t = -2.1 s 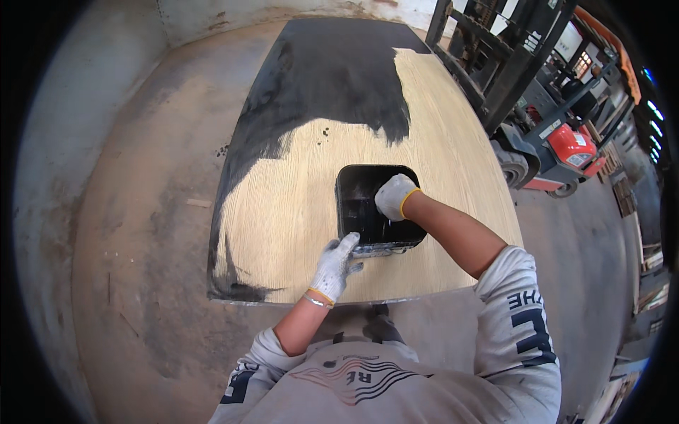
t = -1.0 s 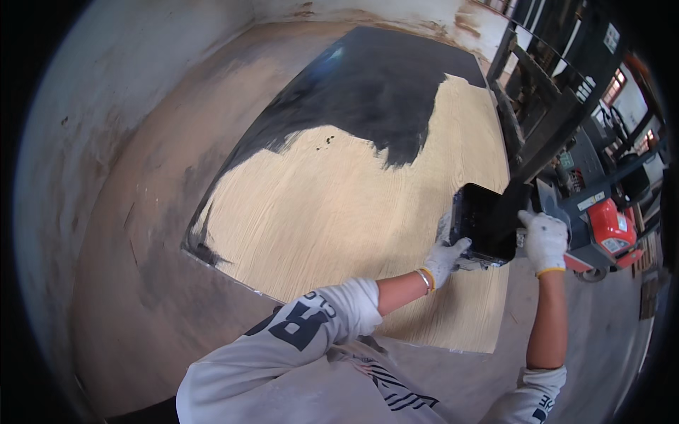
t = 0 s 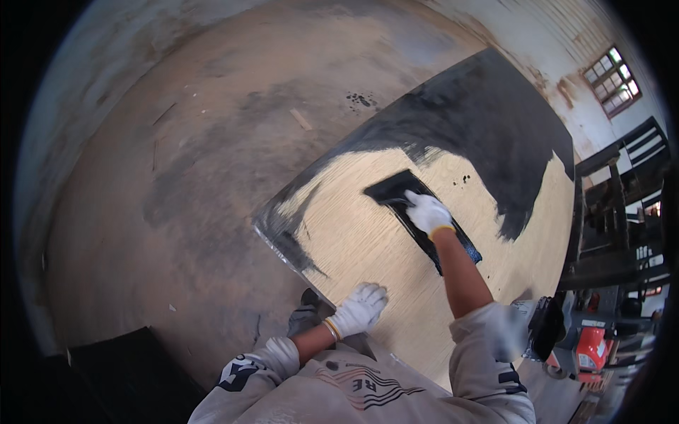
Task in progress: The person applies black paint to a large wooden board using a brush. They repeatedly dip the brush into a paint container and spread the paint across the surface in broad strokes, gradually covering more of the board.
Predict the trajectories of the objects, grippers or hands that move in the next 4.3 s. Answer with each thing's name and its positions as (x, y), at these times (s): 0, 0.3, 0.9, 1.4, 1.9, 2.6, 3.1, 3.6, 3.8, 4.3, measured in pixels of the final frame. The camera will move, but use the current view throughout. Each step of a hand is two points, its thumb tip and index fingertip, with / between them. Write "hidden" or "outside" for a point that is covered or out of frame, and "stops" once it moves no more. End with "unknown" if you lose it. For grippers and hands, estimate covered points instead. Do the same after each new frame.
wide flat black brush: (393, 191) (378, 240) (471, 201) (482, 207) (487, 252) (470, 292) (467, 293) (495, 206) (446, 186) (438, 162)
right hand: (413, 211)/(410, 196) (398, 267)/(400, 248) (471, 216)/(473, 212) (485, 224)/(485, 221) (485, 266)/(491, 258) (467, 314)/(477, 301) (466, 322)/(472, 304) (499, 224)/(497, 214) (468, 212)/(461, 197) (462, 186)/(454, 171)

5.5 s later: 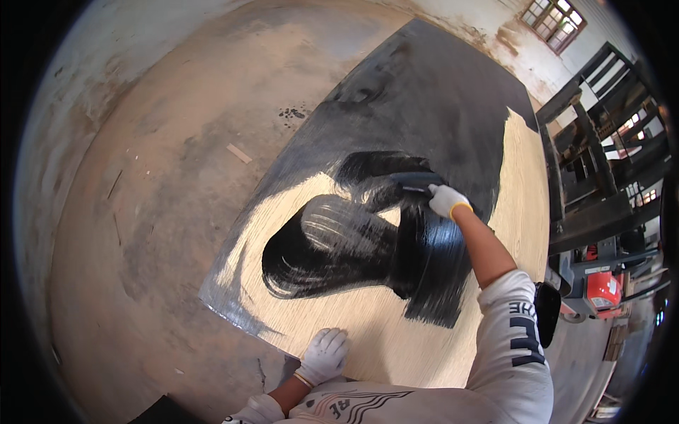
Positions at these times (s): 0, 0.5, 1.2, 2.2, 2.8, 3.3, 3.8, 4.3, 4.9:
wide flat black brush: (414, 183) (371, 235) (401, 231) (308, 210) (338, 173) (342, 233) (309, 204) (258, 247) (254, 287)
left hand: (343, 355)/(347, 342) (342, 355)/(348, 343) (349, 355)/(351, 342) (353, 351)/(354, 338) stops
right hand: (427, 203)/(422, 195) (405, 254)/(401, 235) (422, 251)/(414, 232) (344, 220)/(339, 201) (357, 190)/(349, 170) (381, 245)/(366, 222) (334, 226)/(323, 203) (289, 249)/(276, 234) (284, 283)/(270, 272)

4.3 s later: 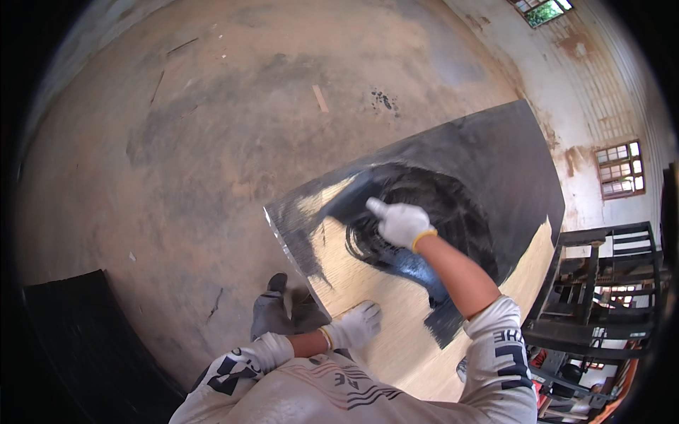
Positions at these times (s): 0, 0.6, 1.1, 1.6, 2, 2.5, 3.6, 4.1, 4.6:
wide flat black brush: (354, 198) (329, 230) (317, 203) (376, 207) (349, 231) (368, 246) (454, 307) (439, 283) (399, 233)
left hand: (373, 334)/(373, 326) (375, 333)/(374, 325) (373, 333)/(376, 324) (377, 331)/(376, 325) (371, 339)/(376, 330) (371, 339)/(377, 329) (355, 346)/(367, 333) stops
right hand: (387, 219)/(377, 199) (368, 244)/(354, 226) (345, 226)/(346, 215) (392, 241)/(385, 219) (381, 266)/(371, 244) (394, 279)/(389, 255) (455, 336)/(460, 319) (454, 308)/(451, 289) (437, 250)/(417, 231)

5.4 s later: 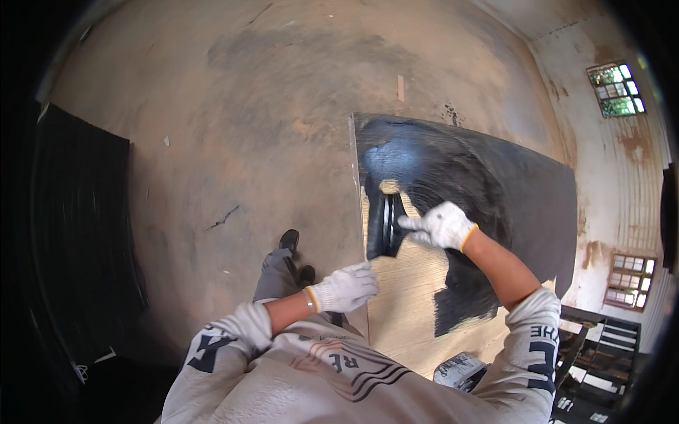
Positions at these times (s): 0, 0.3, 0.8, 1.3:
left hand: (364, 295)/(377, 288) (281, 270)/(284, 263) (237, 307)/(238, 302) (241, 315)/(242, 311)
right hand: (417, 238)/(405, 222) (413, 220)/(403, 209) (408, 229)/(395, 216) (416, 227)/(416, 222)

